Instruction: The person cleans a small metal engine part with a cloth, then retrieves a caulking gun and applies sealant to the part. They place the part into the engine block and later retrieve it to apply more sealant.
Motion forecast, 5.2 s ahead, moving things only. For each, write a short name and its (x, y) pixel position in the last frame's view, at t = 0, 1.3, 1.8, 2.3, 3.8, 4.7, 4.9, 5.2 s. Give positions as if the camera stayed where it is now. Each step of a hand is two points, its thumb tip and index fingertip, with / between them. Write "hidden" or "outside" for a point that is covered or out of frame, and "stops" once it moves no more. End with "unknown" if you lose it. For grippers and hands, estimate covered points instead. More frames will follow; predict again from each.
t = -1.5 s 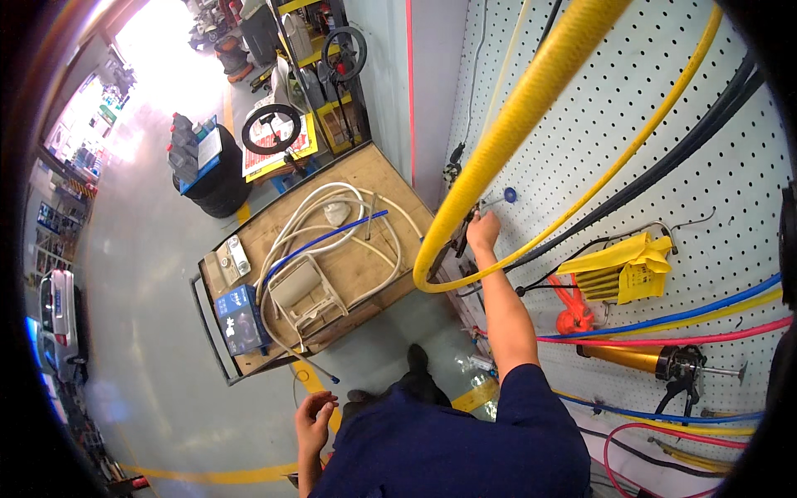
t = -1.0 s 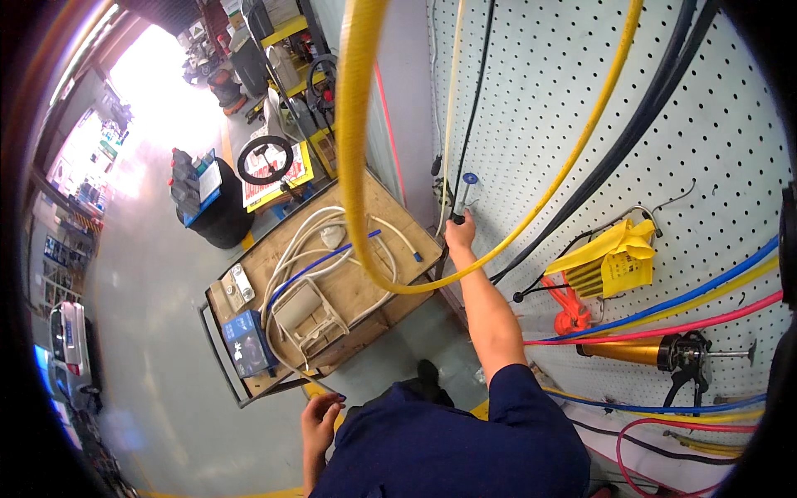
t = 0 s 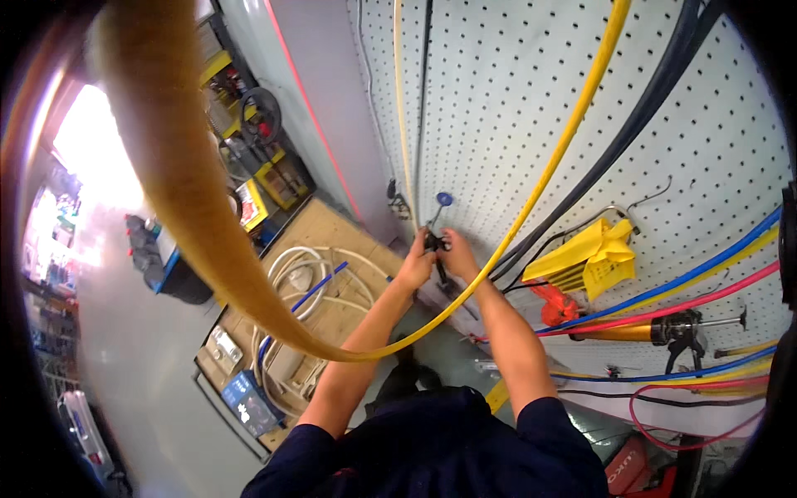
black caulking gun with white sealant tube: (433, 244) (437, 227) (434, 240) (437, 241) (449, 246) (433, 249) stops
left hand: (438, 258)/(433, 230) (431, 229)/(434, 225) (423, 225)/(426, 226) (430, 227)/(435, 222) (443, 230)/(444, 227) (445, 231)/(449, 233) (429, 237)/(435, 235) (413, 244)/(432, 238)
right hand: (441, 249)/(446, 229) (454, 244)/(457, 230) (450, 248)/(456, 233) (451, 250)/(458, 236) (461, 247)/(467, 233) (430, 244)/(437, 238) (415, 241)/(421, 233) (449, 243)/(452, 242)

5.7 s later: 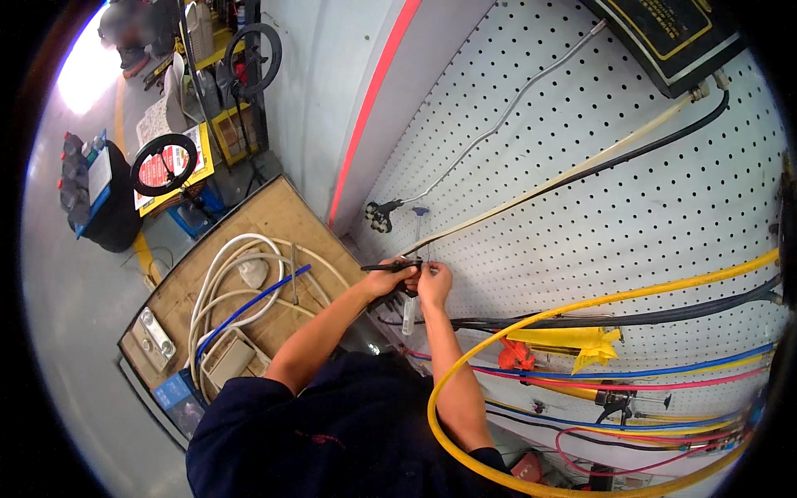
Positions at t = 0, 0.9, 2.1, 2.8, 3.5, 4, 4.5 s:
black caulking gun with white sealant tube: (412, 276) (412, 286) outside hidden hidden hidden hidden
left hand: (418, 273)/(418, 277) (410, 282)/(406, 281) outside unknown
right hand: (427, 264)/(427, 265) (434, 267)/(430, 270) (235, 475)/(234, 469) outside unknown

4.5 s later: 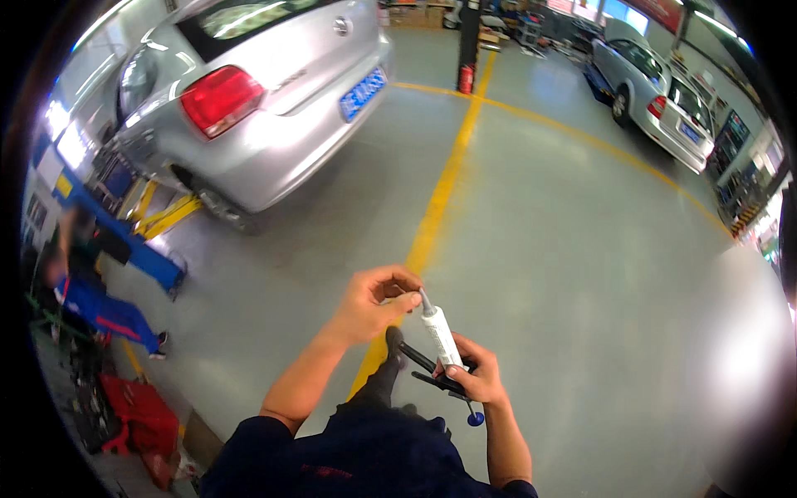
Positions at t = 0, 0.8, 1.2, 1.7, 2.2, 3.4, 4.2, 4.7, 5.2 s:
black caulking gun with white sealant tube: (453, 367) (572, 167) (572, 117) (580, 84) (575, 55) (581, 40) (586, 38) (588, 34) (589, 30)
left hand: (418, 295)/(422, 289) (562, 130)/(564, 133) (560, 89)/(560, 91) (573, 67)/(575, 68) (569, 44)/(569, 43) (578, 33)/(579, 34) (583, 33)/(583, 33) (584, 28)/(584, 28) (587, 26)/(587, 26)
right hand: (444, 370)/(443, 337) (561, 183)/(561, 177) (569, 123)/(566, 120) (576, 89)/(576, 91) (575, 60)/(570, 62) (582, 43)/(577, 46) (586, 41)/(585, 43) (588, 36)/(586, 38) (590, 31)/(588, 33)

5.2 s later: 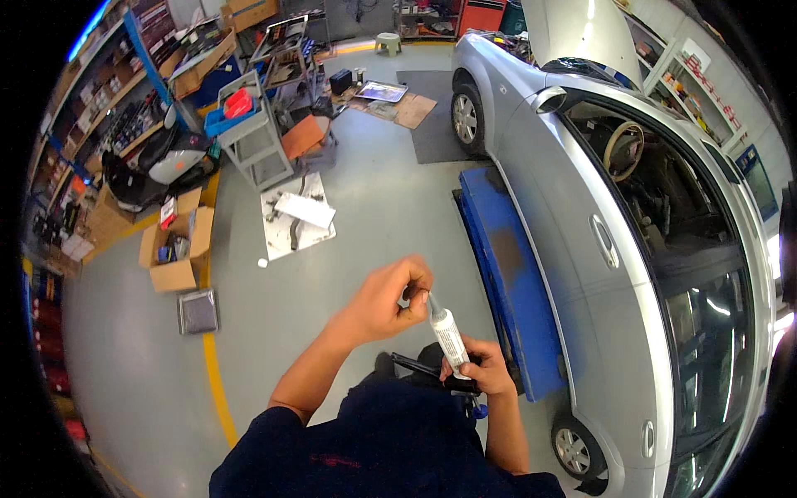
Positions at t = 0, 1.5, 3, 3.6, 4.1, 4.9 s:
black caulking gun with white sealant tube: (458, 366) (451, 14) outside outside outside outside
left hand: (425, 296)/(421, 286) (438, 2)/outside outside outside outside outside
right hand: (462, 370)/(442, 339) (451, 22)/(444, 27) outside outside outside outside

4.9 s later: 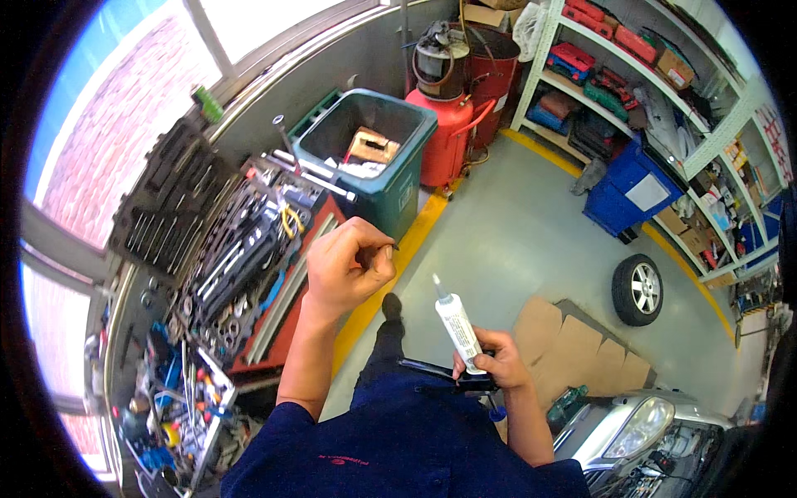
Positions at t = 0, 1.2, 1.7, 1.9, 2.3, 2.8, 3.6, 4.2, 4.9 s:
black caulking gun with white sealant tube: (471, 356) (503, 55) (743, 250) (767, 309) hidden (759, 375) (746, 387) hidden hidden
left hand: (386, 247)/(384, 244) (501, 173)/(508, 186) (655, 270)/(658, 287) (680, 326)/(677, 339) (679, 401)/(673, 410) (673, 428)/(668, 431) (672, 434)/(666, 439) (641, 478)/(634, 482) outside
right hand: (477, 360)/(452, 334) (490, 215)/(496, 210) (530, 348)/(550, 342) (580, 380)/(589, 376) (606, 423)/(609, 415) (609, 431)/(607, 425) (620, 432)/(616, 425) (550, 497)/(569, 480) outside

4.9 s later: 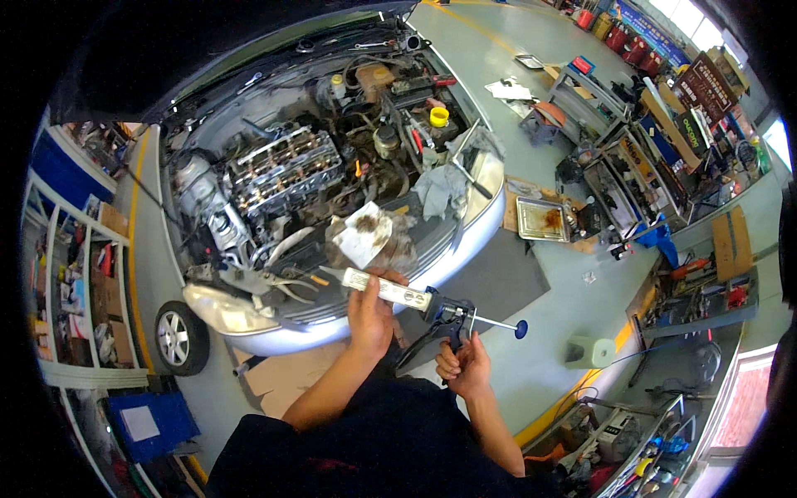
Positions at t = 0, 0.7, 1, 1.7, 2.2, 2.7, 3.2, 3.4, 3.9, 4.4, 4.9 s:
black caulking gun with white sealant tube: (430, 304) (428, 194) (413, 199) (399, 219) (417, 212) stops
small metal camshaft bearing cap: (366, 225) (366, 231) (365, 229) (358, 238) (364, 230) (400, 193) (415, 180) (418, 173) (401, 177) (336, 198) (279, 160)
left hand: (374, 275)/(382, 268) (375, 240)/(355, 228) (373, 240)/(352, 224) (366, 248)/(348, 235) (375, 239)/(357, 228) (411, 207)/(387, 179) (418, 191)/(401, 174) (409, 183)/(402, 170) (387, 183)/(386, 186) (320, 193)/(328, 203) (280, 227)/(285, 231)
right hand: (477, 326)/(446, 338) (449, 202)/(456, 214) (435, 203)/(448, 214) (423, 225)/(424, 227) (437, 222)/(439, 220) (403, 185)/(386, 194) (415, 180)/(397, 188) (418, 173)/(401, 182) (399, 174)/(381, 184) (345, 195)/(335, 201) (291, 169)/(283, 157)

